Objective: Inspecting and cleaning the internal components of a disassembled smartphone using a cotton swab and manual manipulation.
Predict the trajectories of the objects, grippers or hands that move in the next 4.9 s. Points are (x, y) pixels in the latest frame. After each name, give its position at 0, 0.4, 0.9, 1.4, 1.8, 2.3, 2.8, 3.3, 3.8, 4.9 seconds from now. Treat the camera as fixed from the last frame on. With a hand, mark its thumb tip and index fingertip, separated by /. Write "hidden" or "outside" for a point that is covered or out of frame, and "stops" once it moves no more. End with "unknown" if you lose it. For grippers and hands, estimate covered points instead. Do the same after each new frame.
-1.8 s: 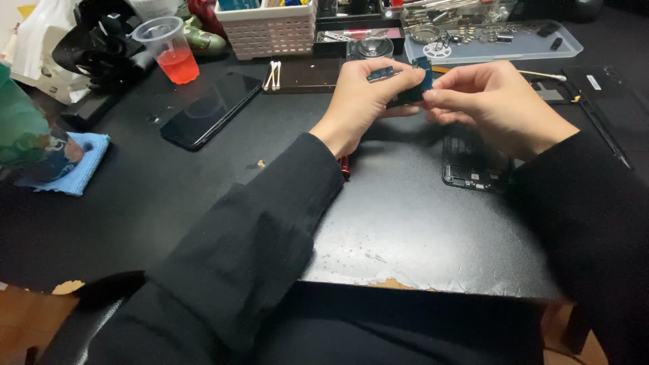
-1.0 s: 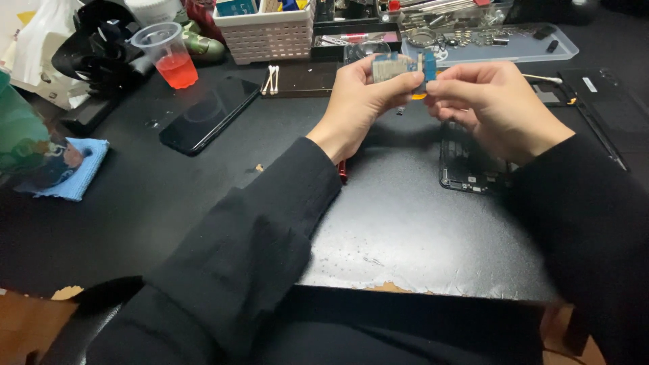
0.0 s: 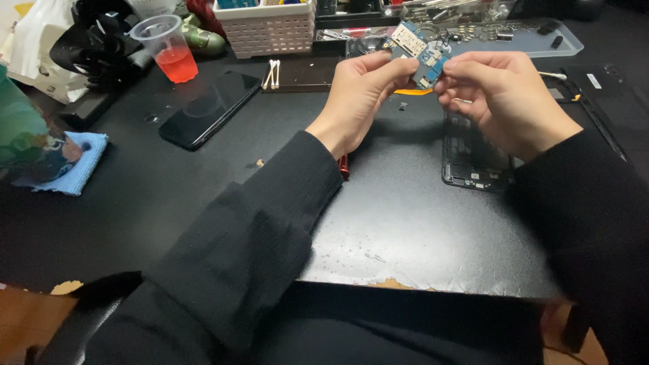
blue phone motherboard with metal shields: (418, 52) (419, 52) (418, 53) (419, 53) (419, 51) (413, 50) (362, 41) (374, 35) (405, 43) (415, 33)
tiny camera module: (403, 105) (403, 105) (403, 105) (403, 105) (403, 105) (403, 105) (403, 105) (422, 87) (442, 66) (444, 51)
left hand: (415, 63)/(417, 66) (417, 64)/(419, 66) (416, 62)/(420, 67) (416, 62)/(420, 63) (415, 62)/(418, 63) (409, 58)/(405, 70) (361, 47)/(353, 72) (365, 45)/(358, 56) (404, 56)/(397, 38) (402, 63)/(410, 33)
right hand: (445, 68)/(442, 76) (445, 68)/(445, 75) (447, 62)/(441, 75) (449, 62)/(445, 75) (448, 63)/(443, 77) (449, 59)/(440, 68) (403, 109)/(402, 101) (410, 96)/(419, 101) (446, 57)/(438, 66) (449, 48)/(443, 46)

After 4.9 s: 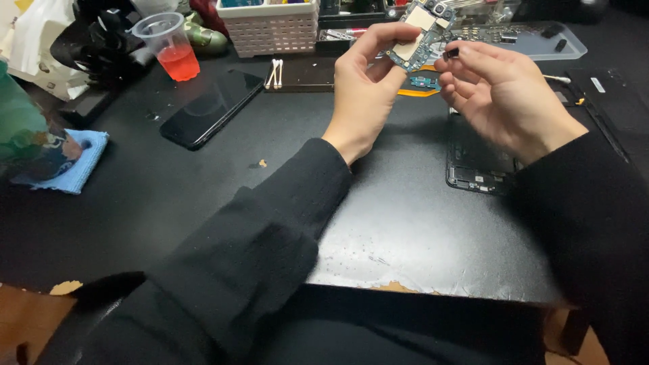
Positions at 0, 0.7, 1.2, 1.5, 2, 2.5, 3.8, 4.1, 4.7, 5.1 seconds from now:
blue phone motherboard with metal shields: (422, 34) (421, 32) (423, 32) (340, 29) (349, 25) (361, 44) (374, 39) (374, 39) (376, 39) (380, 43)
tiny camera module: (451, 53) (451, 51) (450, 59) (445, 96) (425, 124) stops
small blue charging board: (424, 82) (424, 82) (424, 82) (424, 82) (424, 82) (420, 82) (429, 34) (434, 24) (509, 40) (473, 71)
left hand: (409, 64)/(417, 34) (403, 67)/(418, 38) (412, 53)/(415, 39) (337, 49)/(336, 17) (357, 43)/(350, 29) (366, 46)/(329, 29) (365, 46)/(354, 25) (364, 46)/(354, 23) (365, 47)/(358, 24) (372, 49)/(363, 26)
right hand: (456, 50)/(449, 47) (458, 51)/(451, 41) (454, 62)/(447, 52) (451, 84)/(443, 95) (438, 97)/(438, 100) (425, 85)/(432, 81) (440, 52)/(436, 18) (445, 49)/(444, 7) (533, 44)/(529, 37) (491, 75)/(488, 64)

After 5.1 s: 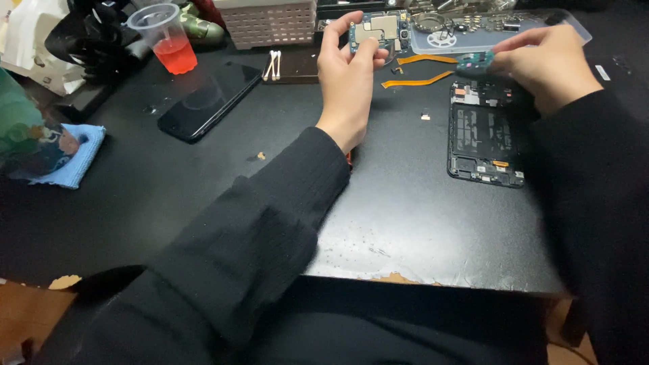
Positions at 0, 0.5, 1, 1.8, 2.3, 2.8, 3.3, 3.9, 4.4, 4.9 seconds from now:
blue phone motherboard with metal shields: (379, 33) (391, 32) (408, 32) (409, 29) (407, 28) (389, 22) (392, 19) (396, 14) (411, 10) (413, 28)
tiny camera module: (426, 116) (426, 116) (426, 116) (426, 116) (426, 116) (422, 118) (416, 48) (425, 37) (450, 16) (450, 14)
small blue charging board: (475, 62) (460, 70) stops
left hand: (371, 40)/(361, 17) (375, 46)/(376, 14) (371, 39)/(389, 9) (370, 30)/(387, 5) (387, 30)/(383, 12) (372, 29)/(366, 15) (379, 29)/(364, 20) (382, 28)/(370, 9) (413, 44)/(394, 5) (395, 21)/(403, 52)
right hand: (492, 66)/(490, 55) (482, 33)/(480, 42) (434, 35)/(429, 39) (435, 33)/(430, 26) (445, 22)/(431, 9) (420, 120)/(428, 118) (423, 47)/(426, 40) (432, 35)/(438, 28) (453, 16)/(450, 12) (455, 14)/(452, 11)

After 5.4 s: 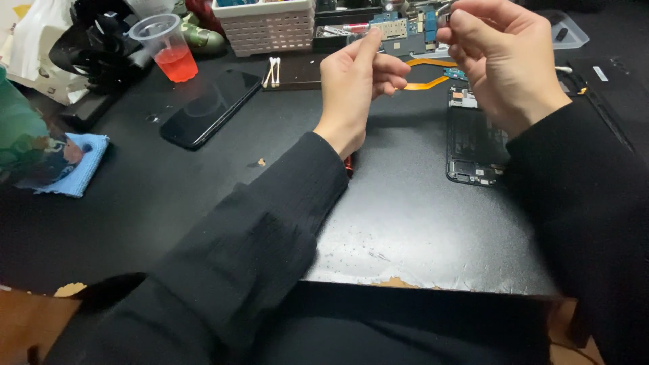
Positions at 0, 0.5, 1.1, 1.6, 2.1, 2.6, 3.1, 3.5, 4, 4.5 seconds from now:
blue phone motherboard with metal shields: (406, 32) (406, 35) (407, 32) (407, 32) (405, 33) (394, 26) (419, 33) (543, 40) (490, 83) (469, 104)
tiny camera module: (445, 13) (444, 15) (443, 17) (445, 21) (444, 20) (426, 72) (413, 113) hidden hidden hidden
left hand: (379, 30)/(401, 63) (377, 34)/(394, 66) (375, 33)/(397, 58) (370, 41)/(389, 57) (371, 37)/(386, 56) (374, 39)/(381, 57) (407, 42)/(409, 62) (468, 114)/(479, 96) (468, 162)/(463, 151) (465, 169)/(457, 157)
right hand: (455, 17)/(453, 9) (452, 17)/(466, 15) (449, 17)/(450, 11) (452, 19)/(448, 16) (447, 20)/(450, 19) (423, 70)/(426, 68) (469, 18)/(472, 21) (555, 2)/(559, 4) (489, 72)/(477, 61) (458, 93)/(454, 86)

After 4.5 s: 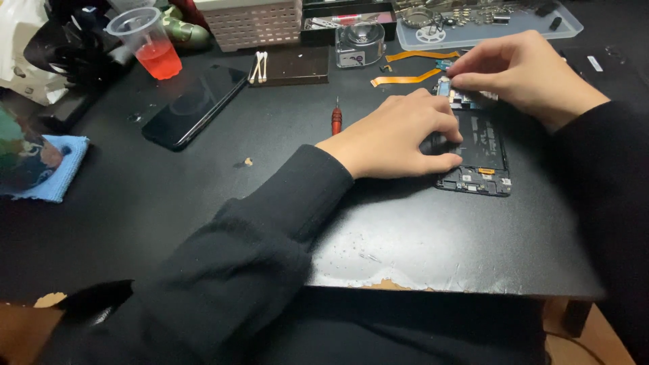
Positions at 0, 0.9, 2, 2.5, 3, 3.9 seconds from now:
left hand: (461, 163)/(453, 150) (456, 162)/(455, 109) (460, 160)/(448, 118) (461, 161)/(455, 108) (457, 157)/(446, 101) (459, 158)/(442, 114)
right hand: (453, 83)/(449, 77) (483, 107)/(473, 88) (439, 57)/(450, 56) (478, 108)/(467, 89) (470, 97)/(474, 85) (464, 103)/(467, 84)

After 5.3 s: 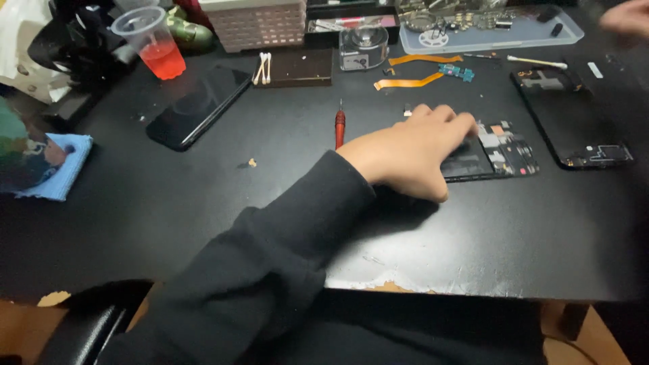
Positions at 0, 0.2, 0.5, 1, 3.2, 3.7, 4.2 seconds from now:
blue phone motherboard with metal shields: hidden (563, 46) (563, 52) (456, 90) hidden hidden hidden
open phone chassis: (472, 152) (468, 160) (448, 169) (460, 187) (453, 142) (452, 142) (456, 153)
black phone midframe: (568, 117) (568, 117) (568, 117) (568, 117) (568, 117) (544, 125) (534, 128)
left hand: (434, 192)/(472, 132) (424, 167)/(476, 160) (430, 159)/(462, 160) (480, 204)/(426, 93) (458, 109)/(424, 96) (446, 118)/(421, 99) (490, 144)/(488, 123)

